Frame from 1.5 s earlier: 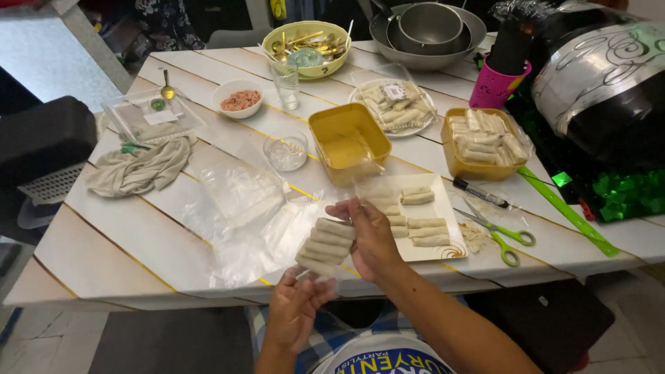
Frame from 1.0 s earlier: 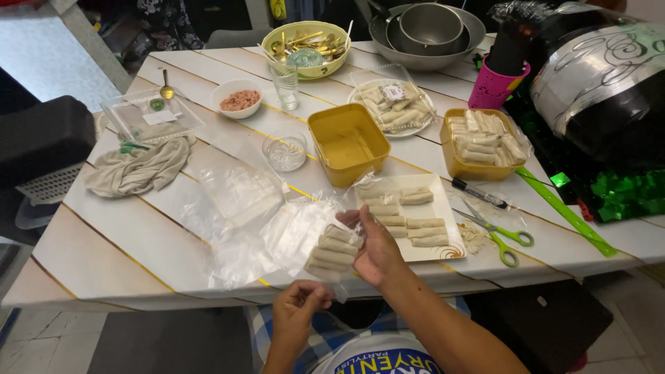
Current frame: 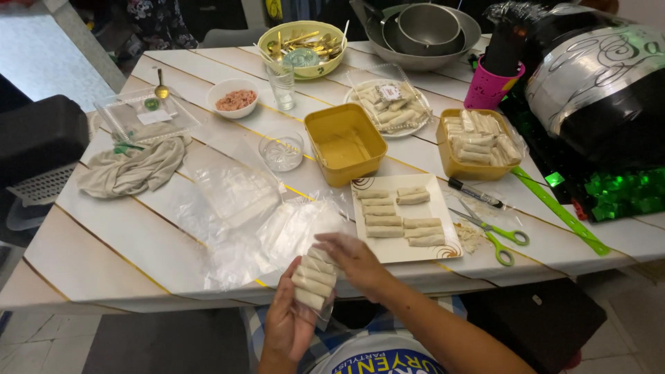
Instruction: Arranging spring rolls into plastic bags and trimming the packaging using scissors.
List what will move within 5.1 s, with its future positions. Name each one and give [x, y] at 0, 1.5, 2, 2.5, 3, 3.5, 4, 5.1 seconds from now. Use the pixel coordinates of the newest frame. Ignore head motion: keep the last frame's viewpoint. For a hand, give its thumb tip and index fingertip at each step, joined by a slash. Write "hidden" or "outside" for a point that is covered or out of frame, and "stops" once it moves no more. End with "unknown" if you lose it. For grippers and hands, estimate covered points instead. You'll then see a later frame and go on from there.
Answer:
clear plastic bag of spring rolls: [314, 279] [323, 265] [331, 259] [332, 255] [324, 252] [316, 254] [311, 256] [309, 249]
left hand: [289, 282]/[298, 259] [305, 268]/[310, 254] [321, 233]/[322, 230] [320, 215]/[323, 217] [308, 202]/[310, 210] [291, 197]/[292, 203] [289, 206]/[288, 211] [279, 211]/[281, 216]
right hand: [325, 245]/[315, 239] [316, 221]/[300, 226] [321, 216]/[305, 219] [341, 205]/[329, 207] [327, 244]/[322, 233] [321, 274]/[317, 253] [339, 290]/[337, 248] [442, 173]/[440, 159]

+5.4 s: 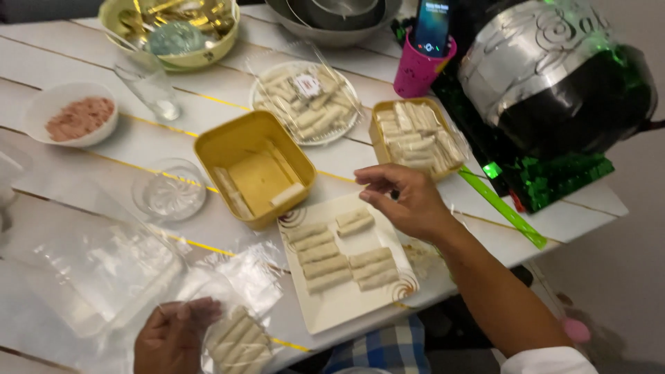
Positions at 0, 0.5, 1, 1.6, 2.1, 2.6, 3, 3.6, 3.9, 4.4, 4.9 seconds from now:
clear plastic bag of spring rolls: [239, 341] [237, 331] [237, 327] [237, 328] [234, 329] [237, 334] [236, 347] stops
single spring roll: [287, 194] hidden hidden [271, 195] [261, 185] [260, 188] [270, 211] [211, 322] [208, 327] stops
left hand: [184, 307]/[192, 312] [185, 309]/[196, 310] [192, 303]/[200, 306] [196, 298]/[204, 305] [193, 298]/[196, 308] [179, 309]/[185, 311] [180, 295]/[180, 302] [184, 290]/[184, 292] stops
right hand: [362, 194]/[357, 174] [256, 204]/[260, 187] [270, 207]/[266, 196] [282, 197]/[273, 194] [244, 181]/[245, 181] [261, 194]/[241, 177] [277, 227]/[258, 187] [223, 330]/[204, 320] [218, 327]/[199, 325] [215, 327]/[195, 319] [210, 325]/[189, 321]

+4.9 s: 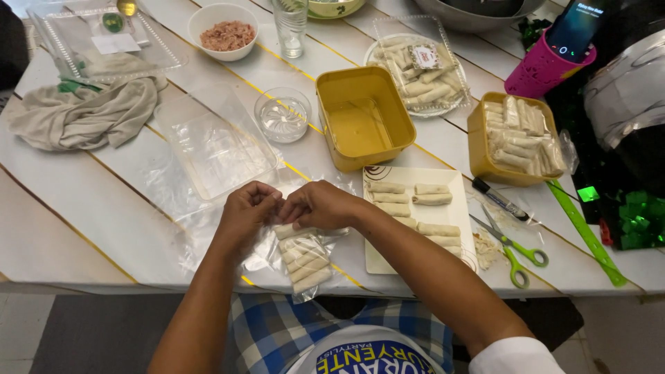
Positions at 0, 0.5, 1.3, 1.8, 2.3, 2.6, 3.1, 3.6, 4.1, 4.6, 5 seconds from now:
single spring roll: [292, 230] [291, 230] [320, 233] [332, 244] [346, 252] [375, 254] [418, 260] [437, 243] [470, 235] [484, 237] [492, 233]
green-handled scissors: [508, 245] [508, 245] [508, 245] [508, 245] [508, 245] [508, 245] [508, 245] [508, 245] [520, 242] [520, 247] [541, 249]
left hand: [280, 195]/[280, 197] [279, 195]/[278, 197] [271, 213]/[256, 190] [294, 241]/[274, 210] [349, 261]/[351, 241] [373, 260]/[375, 246] [421, 263]/[423, 259] [437, 244]/[438, 242] [472, 237]/[472, 239] [484, 240]/[484, 241] [495, 232]/[493, 233]
right hand: [296, 227]/[281, 219] [294, 226]/[282, 218] [322, 244]/[319, 214] [333, 255]/[334, 226] [345, 268]/[351, 243] [389, 265]/[391, 241] [475, 280]/[472, 266] [526, 274]/[538, 257] [539, 266]/[545, 251] [542, 272]/[545, 245] [558, 279]/[555, 254]

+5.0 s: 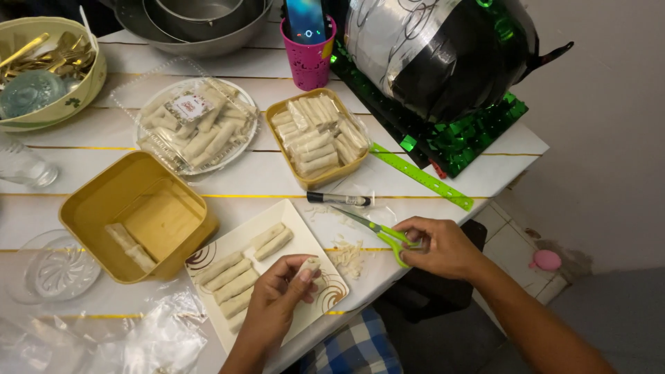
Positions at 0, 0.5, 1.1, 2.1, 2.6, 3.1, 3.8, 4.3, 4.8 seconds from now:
single spring roll: [310, 268] [322, 249] [328, 254] [328, 260] [324, 250] [310, 257] [294, 262] [279, 267] [266, 273]
green-handled scissors: [382, 232] [373, 261] [368, 267] [369, 274] [375, 252] [373, 246] [363, 244] [360, 254] [356, 247]
left hand: [307, 271]/[316, 263] [320, 250]/[328, 244] [329, 256]/[335, 249] [334, 258]/[342, 257] [324, 255]/[329, 251] [308, 243]/[303, 245] [294, 253]/[285, 237] [277, 257]/[268, 251] [268, 273]/[255, 266]
right hand: [404, 256]/[393, 231] [399, 291]/[379, 255] [394, 293]/[371, 261] [387, 296]/[371, 271] [396, 280]/[383, 252] [393, 276]/[380, 247] [382, 274]/[372, 243] [367, 294]/[362, 265] [369, 284]/[364, 252]

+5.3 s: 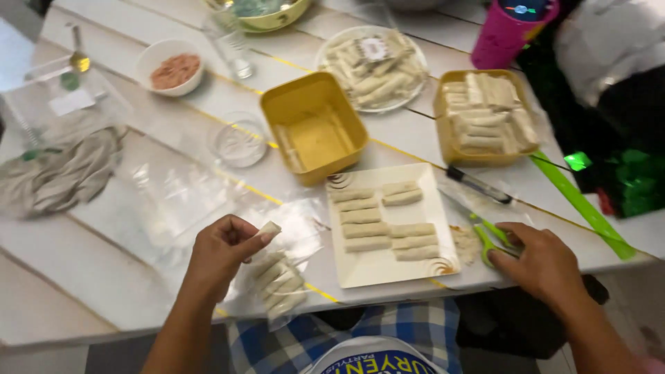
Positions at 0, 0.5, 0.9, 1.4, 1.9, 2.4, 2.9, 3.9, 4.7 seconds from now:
single spring roll: [267, 231] [262, 259] [262, 257] [262, 260] [262, 261] [262, 259] [298, 223] [424, 224] [438, 237]
green-handled scissors: [479, 223] [476, 218] [477, 217] [477, 218] [477, 218] [479, 219] [505, 214] [516, 250] [495, 219]
left hand: [270, 234]/[254, 239] [267, 255]/[260, 255] [269, 254]/[258, 256] [269, 257]/[257, 258] [269, 260]/[262, 254] [267, 258]/[261, 254] [298, 218]/[297, 209] [427, 222]/[422, 203] [444, 239]/[435, 214]
right hand: [492, 255]/[500, 227] [485, 249]/[498, 222] [484, 250]/[497, 224] [486, 252]/[496, 225] [486, 252]/[496, 225] [486, 252]/[497, 223] [499, 249]/[510, 222] [495, 282]/[505, 247] [470, 248]/[485, 219]

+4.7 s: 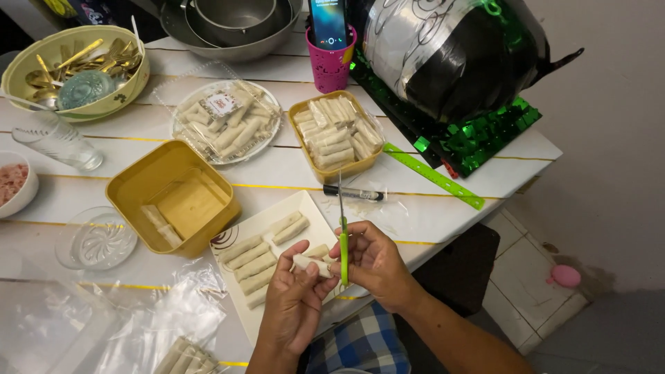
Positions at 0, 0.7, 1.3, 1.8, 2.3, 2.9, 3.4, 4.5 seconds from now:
single spring roll: [313, 266] [317, 250] [328, 248] [329, 249] [331, 247] [338, 246] [337, 244] [332, 247]
green-handled scissors: [344, 234] [368, 275] [365, 280] [365, 279] [368, 279] [373, 277] [380, 275] [375, 282]
left hand: [315, 267]/[307, 245] [321, 250]/[309, 234] [338, 248]/[324, 231] [340, 249]/[326, 232] [343, 247]/[327, 232] [350, 245]/[334, 230] [344, 241]/[329, 230] [336, 243]/[326, 231]
right hand: [332, 269]/[338, 237] [364, 317]/[366, 283] [364, 323]/[366, 286] [365, 322]/[365, 289] [365, 318]/[365, 289] [369, 315]/[368, 291] [374, 306]/[369, 285] [376, 317]/[367, 292]

